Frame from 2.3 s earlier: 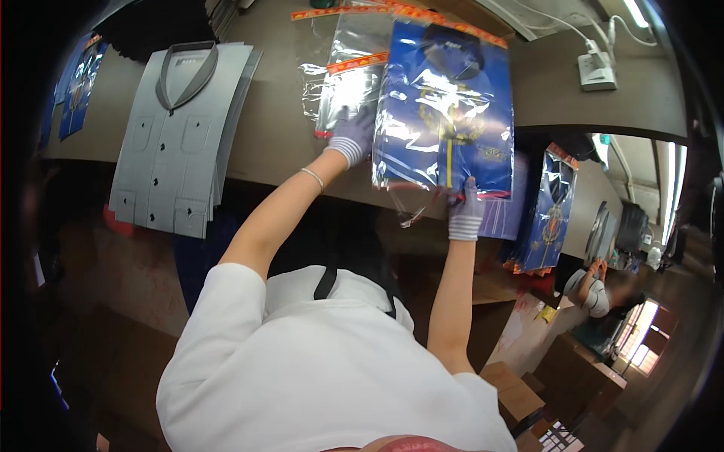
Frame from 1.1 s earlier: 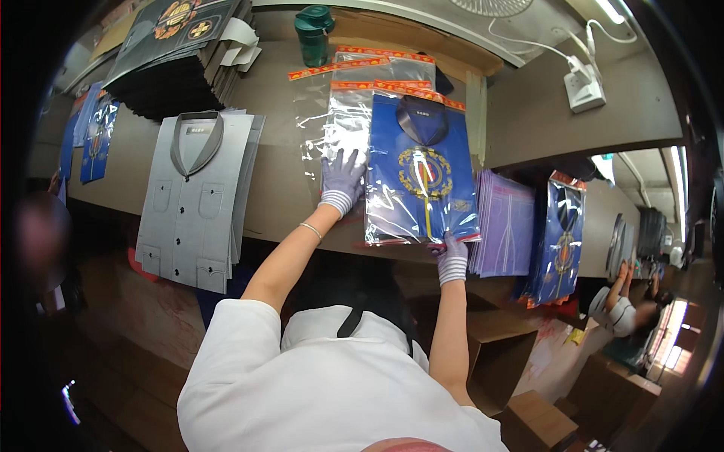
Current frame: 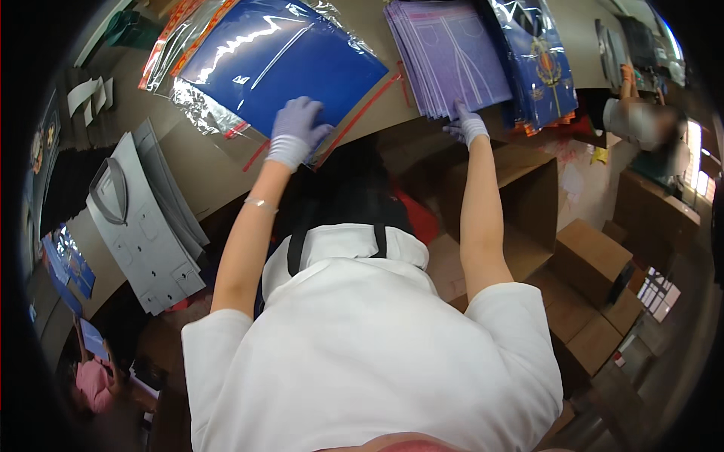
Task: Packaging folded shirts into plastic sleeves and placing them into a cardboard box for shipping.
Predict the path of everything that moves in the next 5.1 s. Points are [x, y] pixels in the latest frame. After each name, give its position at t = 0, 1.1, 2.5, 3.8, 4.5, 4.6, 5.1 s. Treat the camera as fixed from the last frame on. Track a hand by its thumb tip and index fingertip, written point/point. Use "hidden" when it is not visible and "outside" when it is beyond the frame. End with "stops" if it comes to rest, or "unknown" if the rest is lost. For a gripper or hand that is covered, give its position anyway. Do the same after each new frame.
blue shirt in clear plastic sleeve: [283, 66] [245, 88] [259, 129] [221, 116] [533, 48] [537, 57] [518, 69]
purple paper trousers: [458, 56] [331, 148] [261, 107] [214, 129] [527, 68] [543, 64] [525, 83]
left hand: [324, 120]/[318, 107] [287, 121]/[284, 114] [256, 199]/[263, 200] [213, 171]/[206, 135] outside [487, 19]/[486, 17] [500, 65]/[468, 61]
right hand: [455, 101]/[450, 120] [361, 205]/[365, 211] [343, 152]/[346, 148] [293, 173]/[291, 156] [537, 187]/[541, 174] [584, 140]/[584, 129] [547, 61]/[542, 57]

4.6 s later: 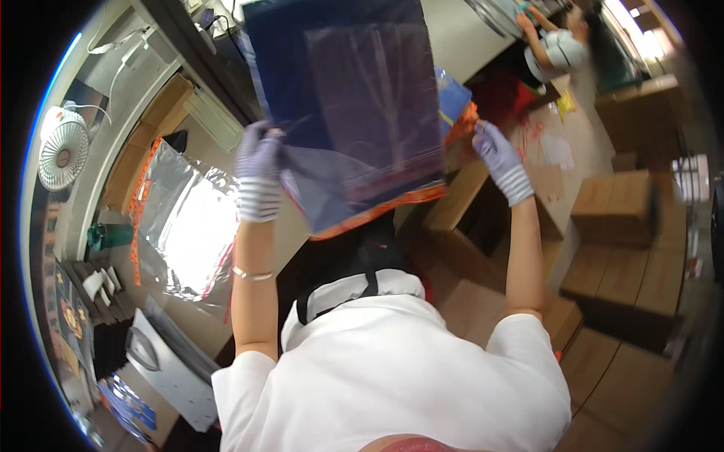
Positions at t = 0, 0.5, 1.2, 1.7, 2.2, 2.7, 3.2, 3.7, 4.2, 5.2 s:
blue shirt in clear plastic sleeve: [348, 113] [402, 108] [424, 106] [425, 106] [470, 50] [426, 72] [429, 66] [425, 61] [413, 69] [486, 125]
purple paper trousers: [371, 107] [423, 110] [439, 108] [445, 112] [486, 75] hidden hidden hidden hidden [479, 152]
stack of packaged blue shirts: [452, 104] [452, 104] [450, 29] [444, 30] outside outside outside outside outside [558, 73]
left hand: [275, 130]/[277, 126] [373, 122]/[351, 137] [388, 94]/[354, 115] [394, 87]/[364, 105] [444, 47]/[395, 25] [383, 77]/[375, 58] [395, 73]/[370, 51] [380, 59]/[351, 46] [376, 85]/[363, 64] [431, 95]/[424, 92]
right hand: [476, 139]/[477, 123] [426, 77]/[428, 74] [464, 89]/[453, 99] [473, 99]/[460, 101] [512, 82]/[505, 67] [467, 80]/[459, 66] [463, 76]/[459, 59] [462, 54]/[458, 46] [451, 71]/[446, 53] [519, 164]/[535, 166]

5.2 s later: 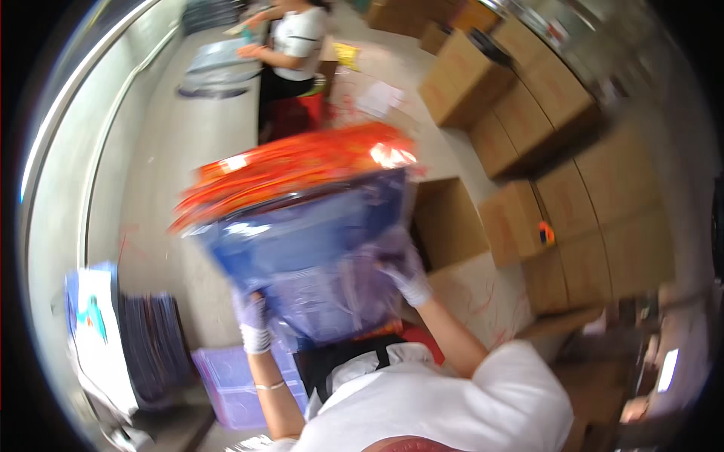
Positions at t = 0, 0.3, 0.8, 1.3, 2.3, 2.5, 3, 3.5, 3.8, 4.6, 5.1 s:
blue shirt in clear plastic sleeve: [317, 260] [396, 268] [406, 259] [412, 270] [446, 250] [464, 223] [430, 241] [402, 264] [384, 279] [351, 273] [327, 273]
purple paper trousers: [337, 292] [408, 304] [423, 290] [423, 302] [459, 279] [478, 246] [445, 248] [414, 267] [394, 278] [357, 268] [334, 276]
stack of packaged blue shirts: [311, 232] [390, 260] [400, 251] [405, 262] [437, 243] [458, 217] [428, 237] [402, 262] [384, 279] [353, 274] [328, 273]
large open cardboard box: [441, 224] [441, 224] [441, 224] [441, 224] [441, 224] [441, 224] [441, 224] [441, 224] [441, 224] [441, 224] [417, 223]
left hand: [257, 291]/[250, 278] [347, 280]/[323, 262] [370, 266]/[341, 252] [376, 268]/[351, 259] [426, 255]/[388, 242] [451, 232]/[417, 217] [412, 238]/[389, 244] [385, 251]/[367, 259] [362, 260]/[352, 268] [387, 259]/[382, 247] [463, 287]/[446, 287]
right hand: [375, 267]/[387, 236] [451, 286]/[456, 267] [466, 275]/[467, 261] [472, 288]/[471, 280] [492, 269]/[481, 263] [503, 243]/[494, 235] [457, 229]/[452, 225] [424, 243]/[420, 244] [402, 251]/[402, 253] [377, 256]/[376, 260] [391, 229]/[389, 223]

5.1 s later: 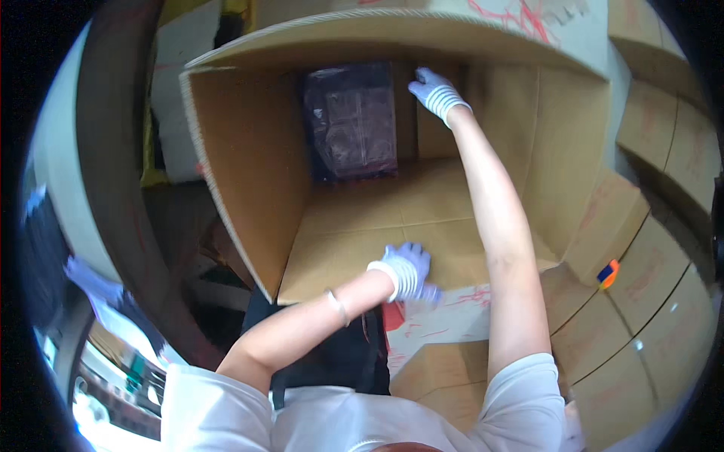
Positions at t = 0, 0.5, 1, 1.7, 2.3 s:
large open cardboard box: [402, 153] [360, 154] [280, 135] [296, 120] [296, 120]
left hand: [436, 295]/[420, 261] [360, 291]/[355, 277] [276, 249]/[273, 236] [250, 300]/[252, 291] [253, 304]/[257, 307]
right hand: [408, 83]/[417, 69] [377, 43]/[389, 45] [308, 61]/[315, 56] [360, 245]/[366, 233] [387, 231]/[392, 223]

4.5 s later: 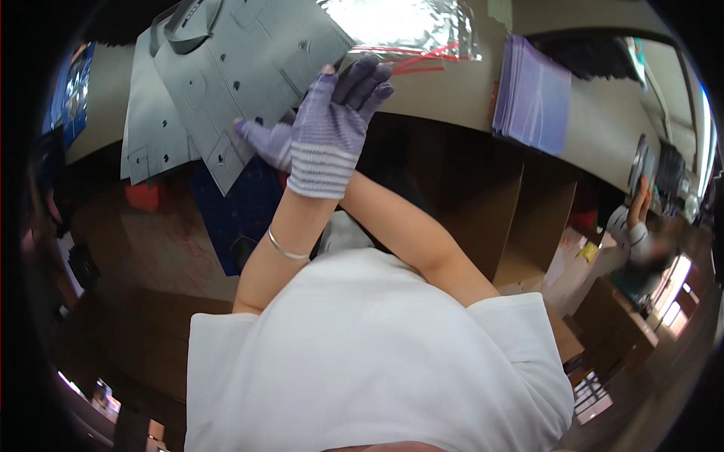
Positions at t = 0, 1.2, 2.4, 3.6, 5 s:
gray collared folded shirt: [243, 79] [465, 121] [454, 152] [440, 137] [409, 105]
clear plastic sleeve with orange header: [396, 23] [379, 19] [399, 13] [373, 18] [405, 2]
left hand: [326, 79]/[354, 68] [367, 33]/[360, 34] [367, 41]/[354, 42] [320, 96]/[319, 94] [348, 48]/[339, 47]
right hand: [281, 138]/[326, 78] [490, 190]/[495, 178] [527, 194]/[526, 182] [491, 192]/[493, 176] [474, 104]/[471, 108]

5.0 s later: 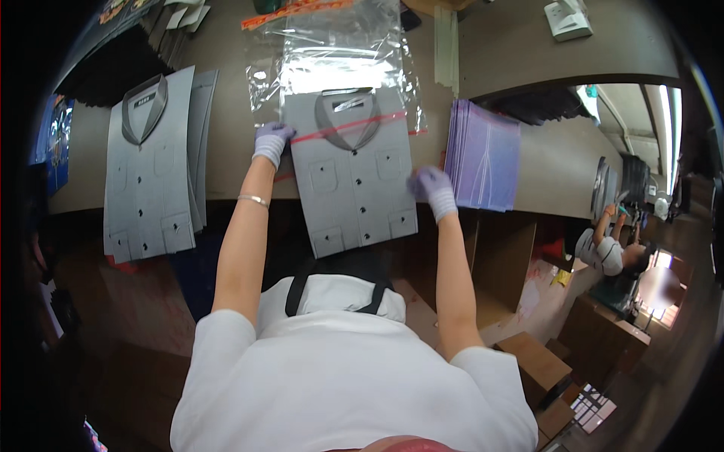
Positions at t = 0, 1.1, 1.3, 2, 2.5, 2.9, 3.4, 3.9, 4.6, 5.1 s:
gray collared folded shirt: [356, 175] [349, 174] [361, 176] [358, 110] [361, 107] [356, 103] [347, 138] [330, 153] [318, 156] [313, 140]
clear plastic sleeve with orange header: [343, 73] [348, 162] [358, 169] [357, 102] [359, 103] [357, 100] [348, 135] [330, 153] [318, 156] [313, 140]
purple paper trousers: [489, 158] [489, 158] [489, 158] [483, 156] [460, 229] [402, 228] [360, 160] [343, 125] [332, 129] [327, 125]
left hand: [293, 130]/[285, 128] [305, 263]/[303, 262] [316, 279]/[317, 275] [342, 195]/[341, 187] [366, 165]/[367, 161] [374, 168]/[374, 161] [358, 200]/[360, 191] [281, 196]/[290, 200] [262, 208]/[268, 209] [244, 185]/[270, 177]
right hand: [414, 172]/[412, 176] [399, 251]/[394, 249] [409, 231]/[407, 235] [469, 198]/[450, 213] [443, 282]/[439, 280] [384, 282]/[375, 279] [374, 223]/[364, 218] [346, 228]/[346, 222] [472, 224]/[477, 222] [329, 207]/[325, 199]

